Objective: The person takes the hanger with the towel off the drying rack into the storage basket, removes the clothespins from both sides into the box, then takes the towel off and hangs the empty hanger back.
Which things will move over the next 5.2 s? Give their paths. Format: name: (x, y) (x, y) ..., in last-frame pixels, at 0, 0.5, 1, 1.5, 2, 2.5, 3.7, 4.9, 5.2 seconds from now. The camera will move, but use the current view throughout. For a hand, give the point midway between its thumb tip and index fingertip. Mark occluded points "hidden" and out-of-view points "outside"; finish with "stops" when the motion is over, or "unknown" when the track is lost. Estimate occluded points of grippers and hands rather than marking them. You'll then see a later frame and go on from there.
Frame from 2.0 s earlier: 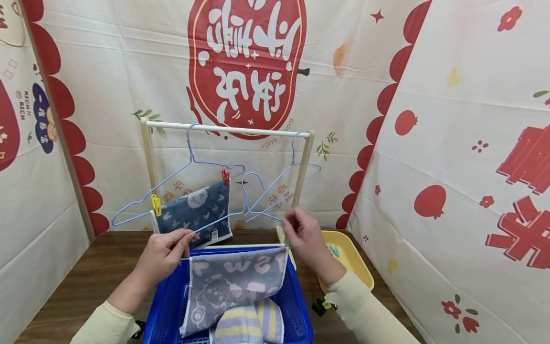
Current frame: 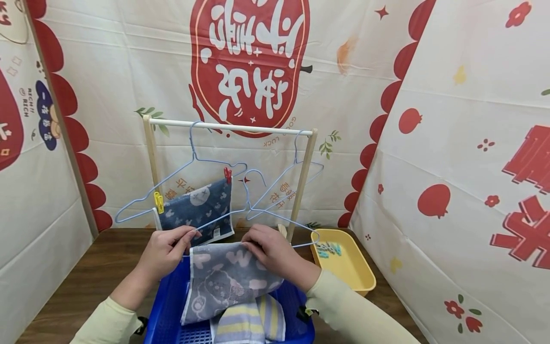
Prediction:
gray towel with pink pattern: (229, 276) (229, 271) (228, 263) (232, 260) (236, 256) (236, 253) (247, 245) (267, 256) (253, 268)
light blue wire hanger: (250, 220) (250, 218) (248, 216) (248, 213) (248, 211) (247, 210) (243, 206) (242, 214) (243, 215)
right hand: (251, 246) (252, 240) (254, 231) (256, 224) (262, 218) (264, 214) (282, 199) (291, 200) (273, 215)

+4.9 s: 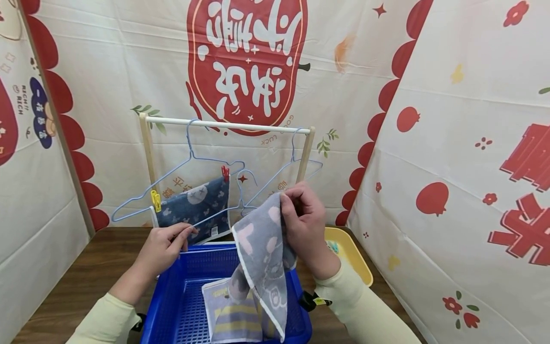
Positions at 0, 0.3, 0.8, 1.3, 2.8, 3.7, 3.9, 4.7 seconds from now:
gray towel with pink pattern: (265, 254) (251, 266) (238, 277) (234, 300) (218, 298) stops
light blue wire hanger: (240, 212) (240, 213) (242, 214) (240, 217) (230, 211) (206, 189) (195, 173) (233, 158)
left hand: (202, 233) (201, 232) (202, 231) (201, 231) (189, 228) (157, 213) (145, 205) (198, 179)
right hand: (288, 198) (271, 214) (246, 236) (218, 277) (268, 264) (292, 255) stops

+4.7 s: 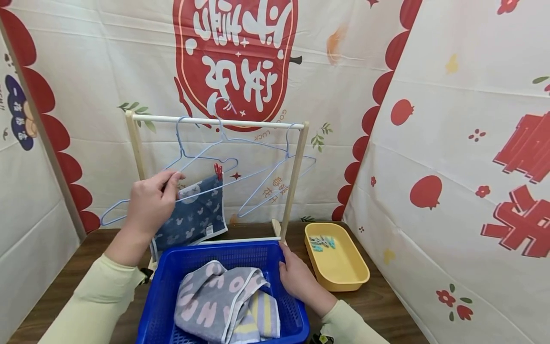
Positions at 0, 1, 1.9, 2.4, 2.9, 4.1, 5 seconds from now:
light blue wire hanger: (226, 154) (259, 155) (268, 163) stops
dark blue patterned towel: (191, 213) (191, 213) (191, 213) (191, 213) (191, 213) (194, 205) (190, 202)
left hand: (190, 177) (233, 177) (245, 193) (218, 178) (150, 171) (153, 195) (146, 191)

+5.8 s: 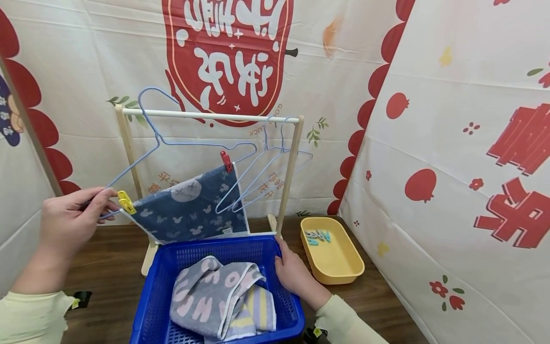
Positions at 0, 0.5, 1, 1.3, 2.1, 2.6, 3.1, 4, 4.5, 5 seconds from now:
light blue wire hanger: (162, 158) (157, 153) (159, 159) (169, 176) (208, 198) (225, 209) stops
dark blue patterned towel: (191, 206) (186, 209) (185, 227) (186, 245) (199, 260) (207, 271) stops
red clothespin: (226, 161) (226, 160) (231, 171) (236, 194) (261, 219) (272, 228) stops
yellow clothespin: (126, 202) (112, 199) (110, 207) (114, 219) (152, 230) (171, 237) (177, 241) stops
left hand: (122, 195) (108, 190) (104, 196) (111, 206) (154, 221) (174, 229) (179, 231) stops
right hand: (284, 247) (284, 247) (284, 247) (284, 246) (284, 246) (282, 245) (284, 244) (290, 231) (278, 228) (277, 228)

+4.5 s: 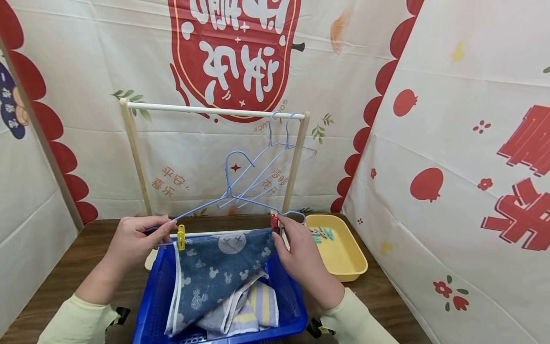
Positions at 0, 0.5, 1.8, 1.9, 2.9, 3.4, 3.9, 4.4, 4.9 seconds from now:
red clothespin: (275, 223) (276, 224) (282, 227) (282, 227) (292, 221) (313, 220) (323, 235) stops
right hand: (283, 225) (282, 226) (283, 230) (283, 230) (307, 212) (323, 208) (326, 226) (333, 235) (336, 240)

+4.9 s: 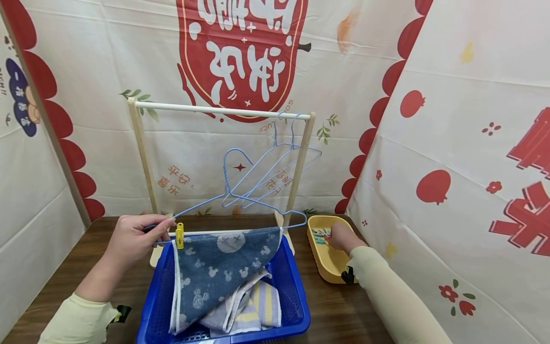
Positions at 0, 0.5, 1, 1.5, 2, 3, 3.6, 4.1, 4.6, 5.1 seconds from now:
dark blue patterned towel: (217, 269) (216, 268) (216, 270) (216, 269) (215, 269) (211, 274) stops
right hand: (340, 241) (340, 245) (340, 245) (335, 231) (317, 207) (220, 229) (195, 231) (188, 231) (189, 231) (192, 224)

